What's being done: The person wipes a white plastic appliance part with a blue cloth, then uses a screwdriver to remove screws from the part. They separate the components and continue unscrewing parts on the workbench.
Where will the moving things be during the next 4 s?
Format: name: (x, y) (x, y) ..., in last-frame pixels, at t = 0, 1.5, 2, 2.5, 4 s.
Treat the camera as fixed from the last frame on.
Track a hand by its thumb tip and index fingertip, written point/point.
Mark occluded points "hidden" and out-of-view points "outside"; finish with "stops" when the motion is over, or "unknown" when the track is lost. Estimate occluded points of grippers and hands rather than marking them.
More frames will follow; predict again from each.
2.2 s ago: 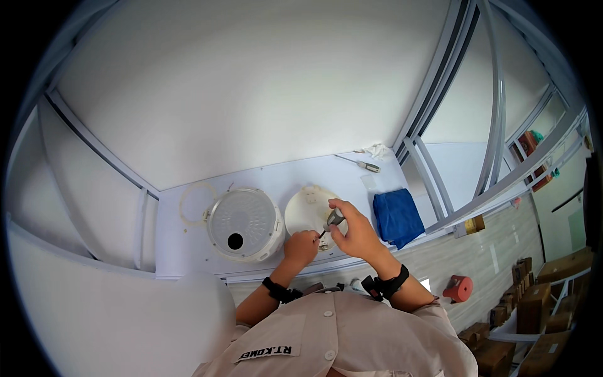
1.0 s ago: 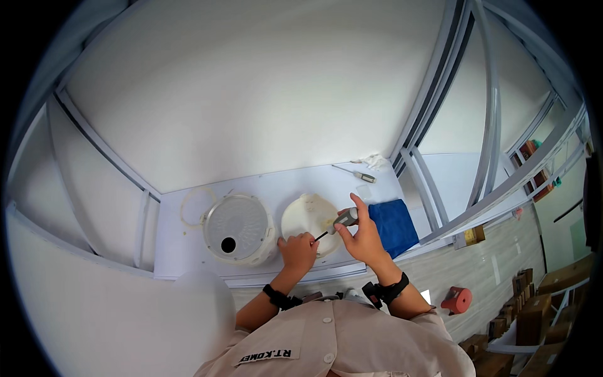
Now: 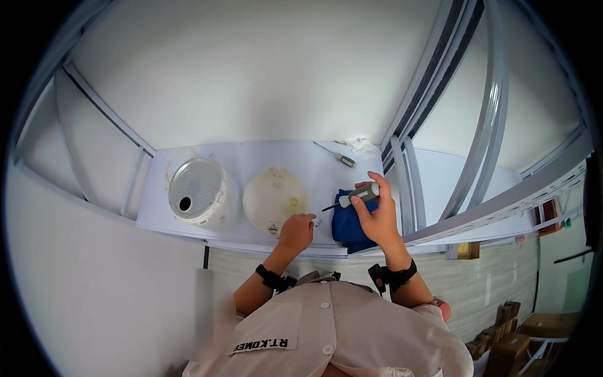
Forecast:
large gray screwdriver with black shaft: (354, 197) (361, 199) (323, 197) (292, 213) (288, 225)
left hand: (311, 222)/(313, 219) (316, 214)/(316, 207) (288, 229)/(279, 219) (279, 240)/(275, 219) (291, 241)/(286, 225)
right hand: (353, 198)/(368, 173) (360, 201)/(372, 174) (319, 203)/(329, 175) (288, 218)/(295, 202) (284, 229)/(292, 215)

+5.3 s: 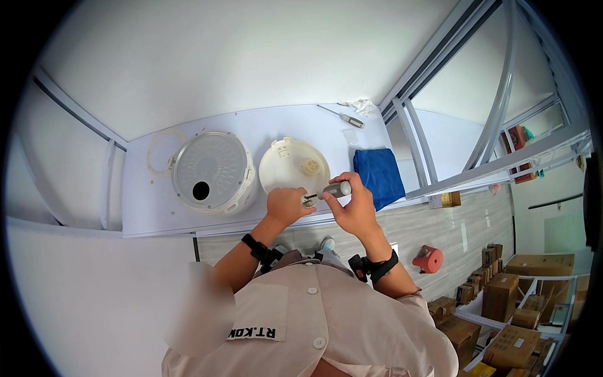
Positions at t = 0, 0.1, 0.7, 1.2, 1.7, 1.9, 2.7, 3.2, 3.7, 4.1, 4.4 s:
right hand: (325, 194)/(336, 179) (325, 194)/(336, 179) (324, 191)/(340, 176) (324, 189)/(343, 177) (324, 188)/(343, 177) (325, 189)/(342, 177) (326, 188)/(344, 177) (325, 188)/(344, 176) (320, 189)/(340, 175) (316, 190)/(340, 179) (317, 187)/(348, 190)

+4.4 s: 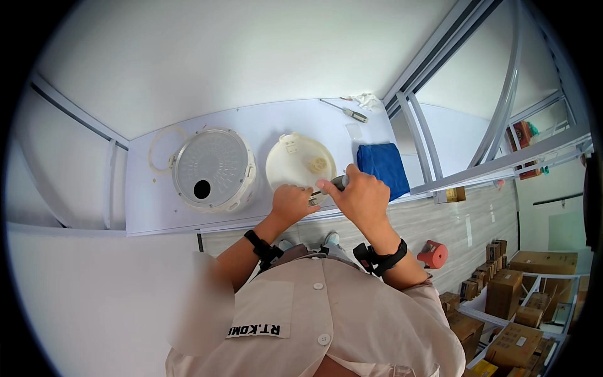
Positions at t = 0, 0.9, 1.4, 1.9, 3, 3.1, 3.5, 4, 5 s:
large gray screwdriver with black shaft: (334, 185) (332, 188) (328, 183) (327, 178) (330, 181) (331, 179) (332, 176) (340, 171) (340, 170)
left hand: (318, 209)/(308, 195) (317, 208)/(308, 195) (318, 209)/(310, 194) (319, 209)/(311, 195) (321, 206)/(312, 193) (322, 206)/(313, 193) (323, 201)/(312, 189) (321, 199)/(311, 191) (303, 194)/(305, 193)
right hand: (320, 184)/(351, 186) (323, 193)/(322, 177) (326, 187)/(328, 163) (324, 186)/(323, 168) (325, 186)/(328, 160) (333, 186)/(330, 159) (338, 182)/(329, 158) (340, 180)/(333, 151) (342, 172)/(342, 147)

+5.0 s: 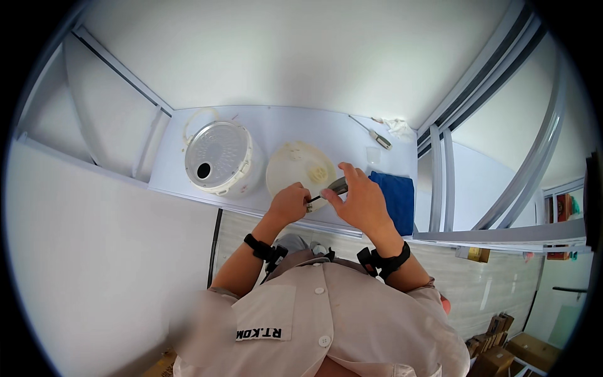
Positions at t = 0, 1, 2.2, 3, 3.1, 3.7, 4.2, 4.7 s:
round cream plastic lid: (300, 174) (297, 176) (300, 176) (300, 176) (300, 176) (300, 176) (304, 177) (313, 167)
large gray screwdriver with black shaft: (333, 189) (327, 188) (403, 209) (395, 213) (392, 211) (351, 182) (353, 203) (394, 185)
left hand: (304, 202)/(307, 201) (307, 202)/(303, 199) (341, 197)/(341, 199) (341, 194)/(344, 193) (341, 195)/(345, 192) (283, 191)/(275, 183) (287, 192)/(271, 183) (286, 179)/(283, 173)
right hand: (335, 192)/(342, 167) (331, 194)/(327, 173) (401, 215)/(418, 202) (390, 219)/(408, 207) (387, 217)/(405, 204) (351, 187)/(369, 180) (349, 197)/(362, 182) (388, 188)/(408, 191)

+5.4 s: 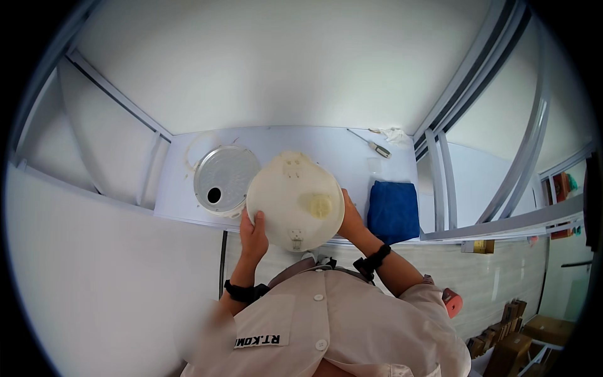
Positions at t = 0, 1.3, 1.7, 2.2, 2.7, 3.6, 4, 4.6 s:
round cream plastic lid: (295, 203) (342, 194) (346, 186) (328, 181) (327, 188) (325, 178) (309, 182) (292, 191)
white plastic lid handle: hidden hidden (352, 202) (325, 194) (321, 189) (321, 190) (328, 192) (365, 191)
left hand: (260, 211)/(257, 199) (317, 206)/(321, 192) (318, 201)/(323, 202) (302, 200)/(300, 187) (301, 190)/(291, 170) (302, 192)/(291, 169) (292, 193)/(279, 170) (278, 204)/(265, 184)
right hand: (325, 211)/(327, 198) (352, 213)/(353, 195) (329, 216)/(343, 197) (308, 202)/(326, 190) (307, 196)/(325, 184) (307, 195)/(324, 188) (317, 199)/(331, 193) (355, 179)/(360, 181)

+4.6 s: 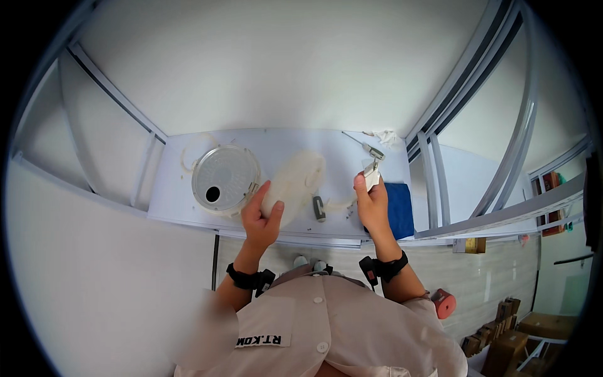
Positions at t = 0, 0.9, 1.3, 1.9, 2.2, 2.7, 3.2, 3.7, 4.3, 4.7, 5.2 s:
round cream plastic lid: (293, 188) (289, 196) (289, 196) (296, 195) (309, 199) (327, 189) (378, 209) (385, 208) (387, 208) stops
large gray screwdriver with black shaft: (318, 204) (318, 204) (318, 204) (318, 204) (318, 204) (318, 204) (318, 204) (318, 204) (318, 204) (346, 189) (360, 183)
white plastic lid handle: (363, 188) (334, 187) (326, 185) (324, 187) (320, 175) (320, 175) (320, 175) (320, 175) (320, 175) (326, 183) (350, 174)
left hand: (279, 202)/(266, 182) (282, 216)/(272, 210) (282, 216)/(272, 208) (289, 218)/(283, 211) (302, 228)/(305, 225) (309, 220)/(311, 221) (348, 220)/(351, 218) (355, 220)/(362, 219) (327, 206)/(315, 186) (337, 214)/(329, 198) (345, 203)/(344, 187)
right hand: (354, 177)/(358, 179) (324, 202)/(335, 190) (327, 209)/(334, 197) (326, 209)/(331, 195) (350, 180)/(345, 179) (357, 203)/(366, 184) (397, 231)/(408, 220) (398, 229)/(412, 219) (387, 228)/(401, 211) (373, 228)/(380, 212) (377, 228)/(384, 214)

